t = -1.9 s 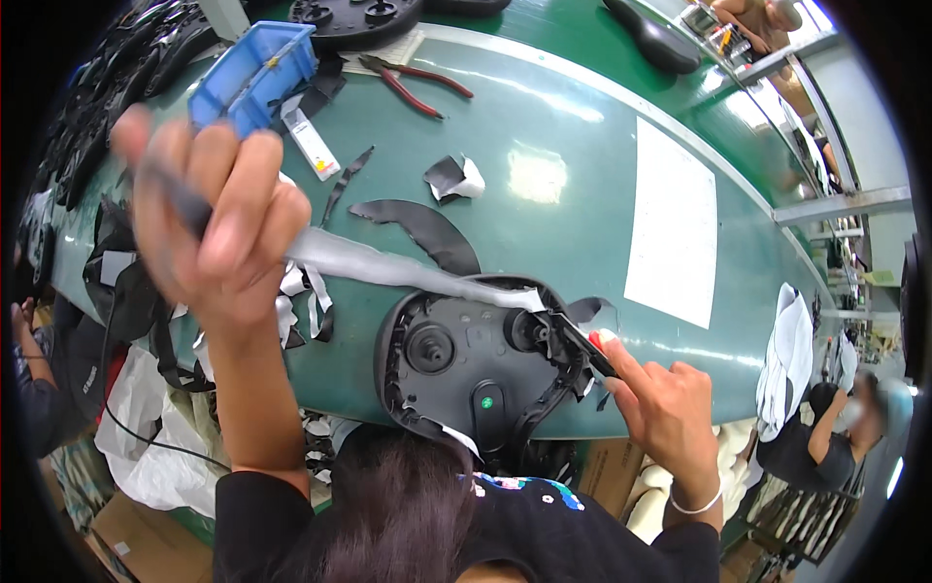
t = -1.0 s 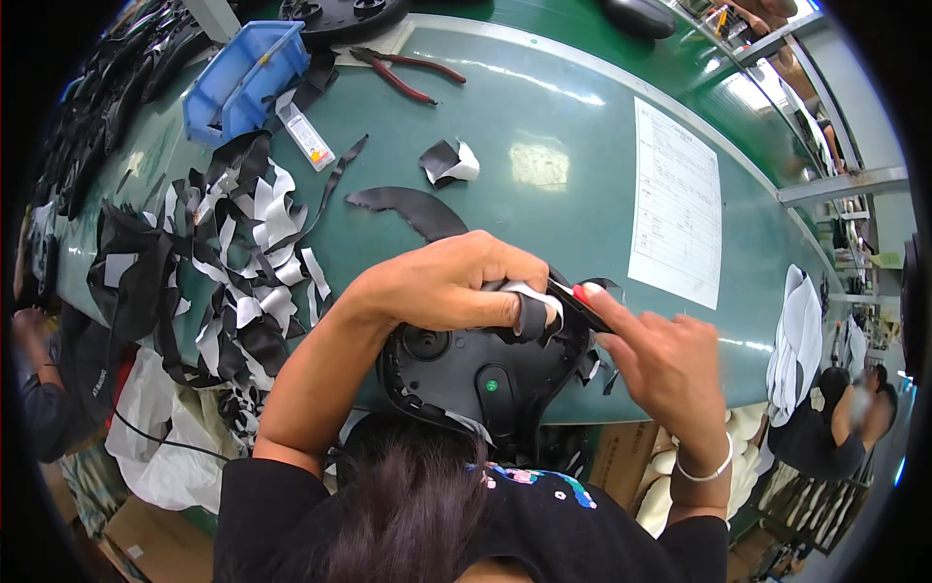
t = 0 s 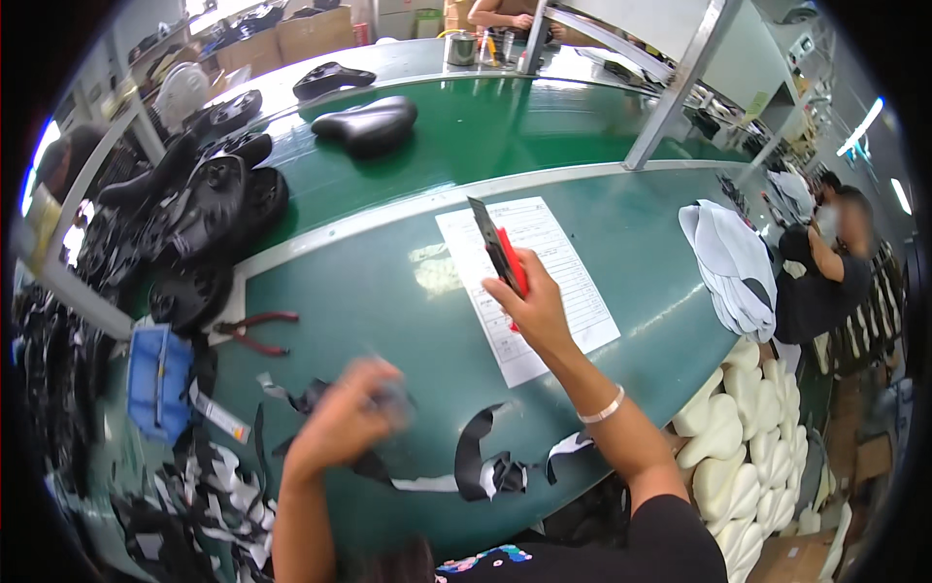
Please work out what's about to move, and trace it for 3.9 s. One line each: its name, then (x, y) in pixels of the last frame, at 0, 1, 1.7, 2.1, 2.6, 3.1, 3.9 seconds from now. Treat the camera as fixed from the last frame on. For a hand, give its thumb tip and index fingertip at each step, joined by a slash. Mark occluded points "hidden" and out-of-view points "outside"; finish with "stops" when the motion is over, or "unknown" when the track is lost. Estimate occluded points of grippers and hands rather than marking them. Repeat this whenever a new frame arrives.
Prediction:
red utility knife: (502, 259) (387, 312) (483, 407) (507, 492) (469, 386) (475, 438) (470, 458)
black bicycle saddle with green sticker: (367, 125) (354, 220) (370, 458) (366, 505) (375, 505) (379, 511) (371, 481)
black and white cover strip: (382, 396) (354, 382) hidden hidden hidden hidden hidden
black and white cover strip: hidden hidden hidden (457, 438) (451, 408) (441, 437) (341, 379)
left hand: (375, 415)/(377, 382) (294, 327)/(331, 313) (336, 397)/(333, 368) (319, 476)/(304, 446) (358, 478)/(323, 450) (405, 437)/(402, 450) (293, 375)/(319, 384)
right hand: (487, 276)/(498, 256) (398, 316)/(392, 291) (508, 429)/(461, 409) (515, 506)/(502, 466) (450, 424)/(451, 371) (490, 449)/(456, 420) (503, 470)/(468, 441)

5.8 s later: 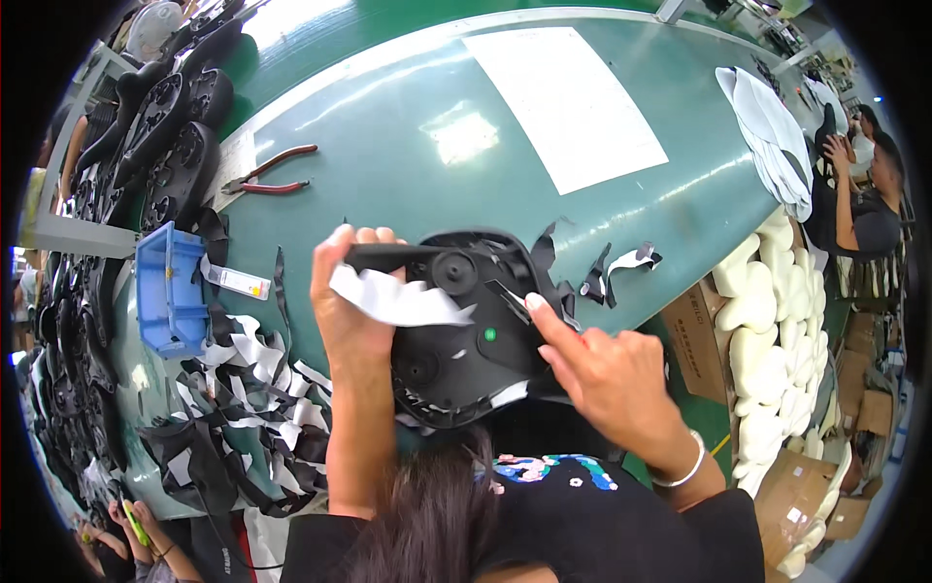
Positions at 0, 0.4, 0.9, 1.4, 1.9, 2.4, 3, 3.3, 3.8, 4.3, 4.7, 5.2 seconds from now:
red utility knife: (527, 309) (499, 243) (483, 244) (524, 222) (592, 170) (604, 181) (604, 181) (604, 181) (604, 181) (512, 153) (395, 222) (658, 270)
black bicycle saddle with green sticker: (473, 332) (474, 312) (463, 318) (461, 326) (359, 85) hidden hidden hidden (316, 47) stops
black bicycle saddle: hidden hidden hidden hidden hidden (594, 375) (574, 361) (587, 350) (676, 395) (703, 118) (532, 103) (532, 103)
black bicycle saddle: hidden hidden hidden hidden hidden (587, 320) (577, 316) (590, 311) (644, 361) (751, 179) (649, 109) (649, 109)
black and white cover strip: (390, 291) (416, 338) (396, 337) (267, 334) hidden hidden hidden hidden hidden hidden hidden hidden
left hand: (343, 235)/(351, 259) (424, 313)/(397, 322) (395, 332)/(375, 337) (283, 349)/(264, 340) (259, 155)/(278, 154) (701, 242)/(703, 200) (714, 255)/(689, 183) (712, 256)/(693, 189) (695, 249)/(700, 212) (576, 221)/(565, 201) (417, 249)/(390, 224) (575, 180)/(612, 139)
right hand: (554, 348)/(538, 291) (550, 284)/(521, 236) (526, 286)/(489, 237) (514, 265)/(519, 223) (602, 184)/(612, 151) (582, 356)/(576, 365) (557, 361)/(548, 363) (571, 350)/(556, 352) (627, 418)/(625, 404) (699, 236)/(739, 202) (534, 242)/(556, 182) (640, 252)/(635, 230)

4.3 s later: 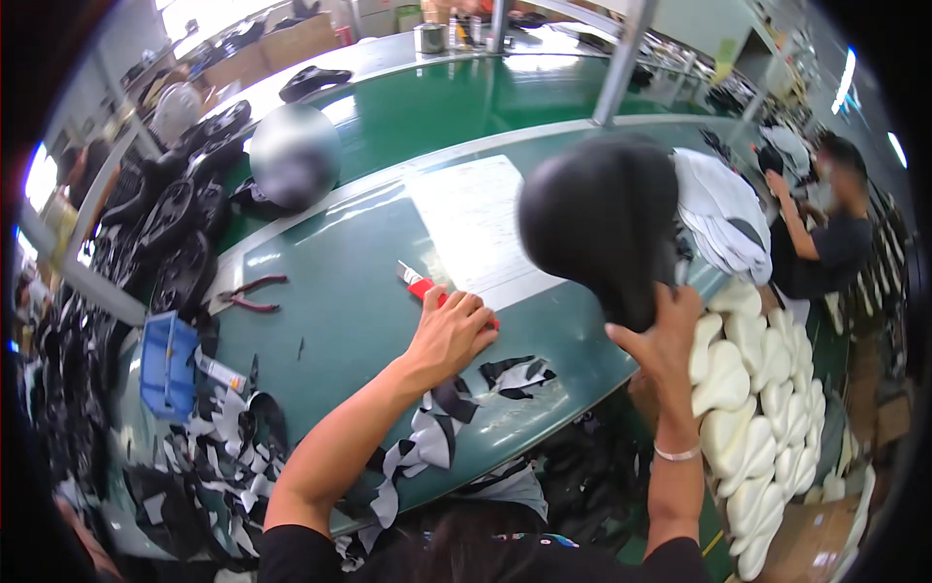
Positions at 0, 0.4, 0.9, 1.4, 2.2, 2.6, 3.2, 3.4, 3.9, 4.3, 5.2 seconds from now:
red utility knife: (422, 287) (328, 345) (551, 375) (517, 363) (430, 424) (399, 407) (405, 382) (389, 391) (380, 378) (387, 360) (456, 403)
black bicycle saddle: (600, 219) (434, 242) (434, 242) (356, 353) (345, 421) (336, 457) (349, 457) (343, 454) (337, 430) (367, 432) (409, 458)
black bicycle saddle: (663, 262) (547, 226) stops
black and white cover strip: hidden hidden hidden hidden (435, 400) (435, 400) (404, 401) (396, 385) (374, 323) (339, 402) (409, 283)
left hand: (491, 340)/(482, 323) (352, 368)/(331, 346) (483, 304)/(508, 262) (284, 347)/(310, 289) (298, 360)/(303, 358) (274, 420)/(277, 411) (365, 385)/(347, 399) (349, 373)/(345, 395) (318, 351)/(308, 349) (262, 382)/(306, 380) (344, 299)/(363, 307)
right hand: (611, 334)/(652, 289) (434, 362)/(447, 311) (540, 361)/(543, 342) (515, 365)/(519, 341) (475, 447)/(438, 408) (430, 422)/(420, 363) (434, 411)/(405, 362) (447, 408)/(403, 379) (428, 392)/(399, 355) (437, 353)/(394, 342) (511, 420)/(475, 385)

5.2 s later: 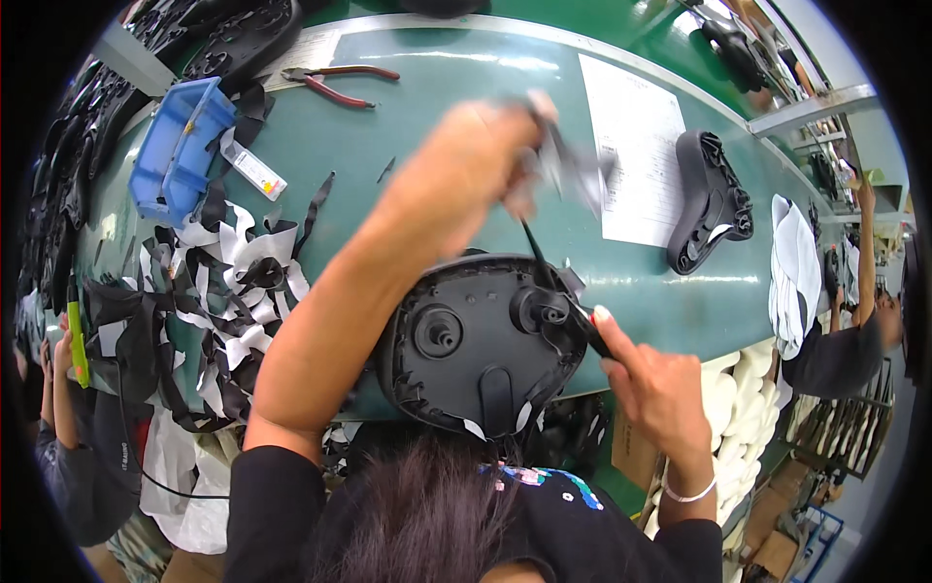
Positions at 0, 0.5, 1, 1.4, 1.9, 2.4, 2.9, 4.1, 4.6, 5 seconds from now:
red utility knife: (590, 331) (662, 364) (689, 252) (626, 311) (585, 307) (565, 379) (659, 250) (554, 320) (577, 337) (590, 352)
black bicycle saddle: (481, 357) (482, 353) outside stops
black bicycle saddle: (709, 201) (709, 201) (709, 201) (535, 215) (448, 280) (440, 309) (448, 345) (429, 283) (438, 369) (472, 385)
black and white cover strip: (561, 160) (487, 257) hidden hidden hidden hidden hidden hidden hidden hidden
black and white cover strip: hidden hidden hidden hidden hidden hidden (576, 277) (453, 160) (294, 264) (545, 269)
left hand: (541, 145)/(553, 169) (456, 274)/(457, 242) (470, 386)/(487, 362) (412, 184)/(436, 176) (443, 148)/(416, 157) (393, 222)/(358, 201) (389, 293)/(358, 250) (424, 121)/(433, 110) (112, 180)/(153, 277) (571, 275)/(556, 285)
right hand: (610, 367)/(602, 315) (632, 367)/(652, 342) (672, 251)/(677, 242) (587, 333)/(602, 294) (592, 322)/(599, 275) (559, 401)/(578, 351) (638, 254)/(660, 212) (568, 347)/(562, 299) (607, 376)/(583, 328) (604, 381)/(603, 334)

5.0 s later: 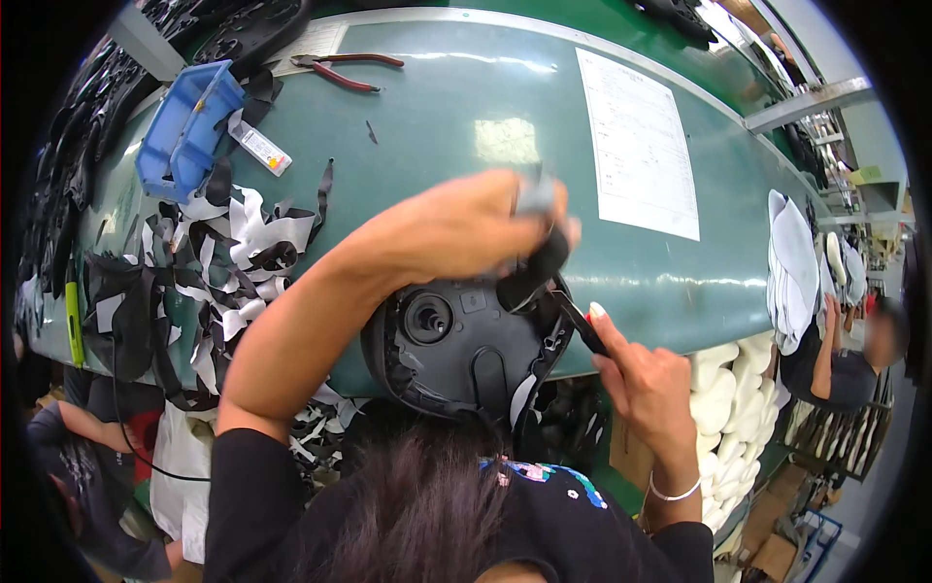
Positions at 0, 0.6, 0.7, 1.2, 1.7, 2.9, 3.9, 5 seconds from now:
red utility knife: (585, 328) (623, 326) (683, 300) (657, 59) (622, 3) (583, 188) (609, 168) (574, 234)
black bicycle saddle: (466, 350) (473, 311) (475, 165) outside outside outside outside hidden
black bicycle saddle: hidden outside outside outside outside (445, 215) (455, 279) (473, 268)
black and white cover strip: (539, 240) (448, 233) (378, 119) (488, 215) hidden hidden hidden hidden
black and white cover strip: hidden hidden hidden hidden hidden hidden (562, 196) (511, 143)
left hand: (563, 238)/(549, 249) (464, 223)/(448, 219) (404, 105)/(410, 118) (504, 113)/(498, 112) (514, 124)/(506, 126) (459, 108)/(453, 114) (473, 236)/(460, 182) (488, 169)/(486, 155)
right hand: (601, 359)/(598, 308) (610, 335)/(619, 309) (667, 298)/(678, 276) (644, 47)/(648, 44) outside (601, 209)/(572, 161) (575, 189)/(599, 139) (582, 265)/(579, 211)

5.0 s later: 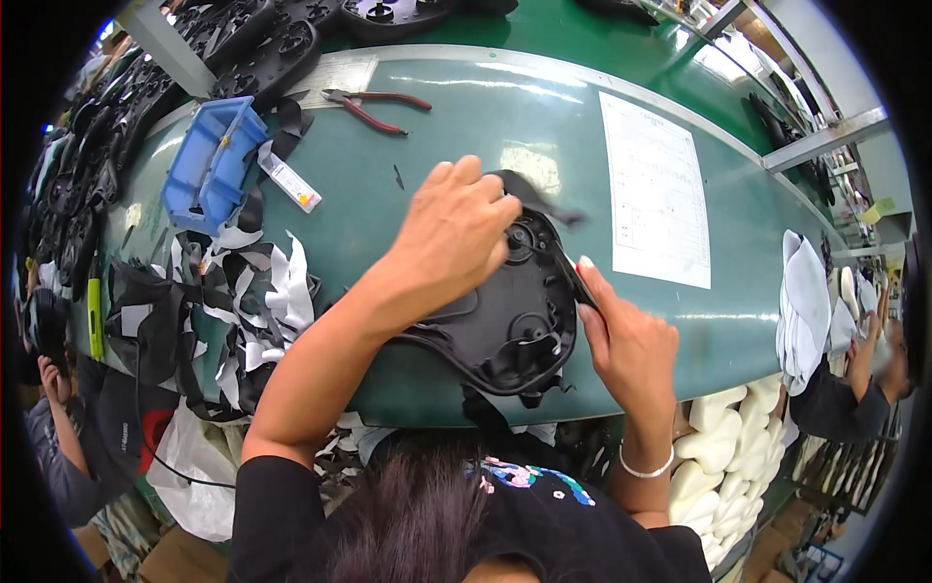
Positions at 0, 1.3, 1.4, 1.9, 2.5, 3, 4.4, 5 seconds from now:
red utility knife: (582, 289) (620, 288) (602, 314) (617, 403) (659, 176) outside (627, 279) (632, 293)
black bicycle saddle: (488, 306) (505, 295) (505, 286) (511, 310) (479, 140) outside stops
black bicycle saddle with green sticker: (671, 14) (671, 14) (671, 14) (671, 14) (671, 14) (671, 14) (481, 248) (462, 303)
black and white cover strip: (527, 197) (431, 168) stops
small black cover scrap: hidden hidden hidden (589, 293) (626, 174) (541, 154) stops
left hand: (504, 225)/(502, 213) (501, 330)/(475, 277) (508, 302)/(479, 255) (533, 383)/(471, 317) (426, 136)/(440, 127) (528, 176)/(526, 159) (508, 178)/(493, 179) (430, 269)/(418, 248)
right hand: (589, 318)/(588, 267) (629, 311)/(619, 264) (601, 340)/(611, 291) (604, 396)/(629, 349) (650, 174)/(657, 167) outside (625, 309)/(609, 264) (593, 322)/(626, 267)

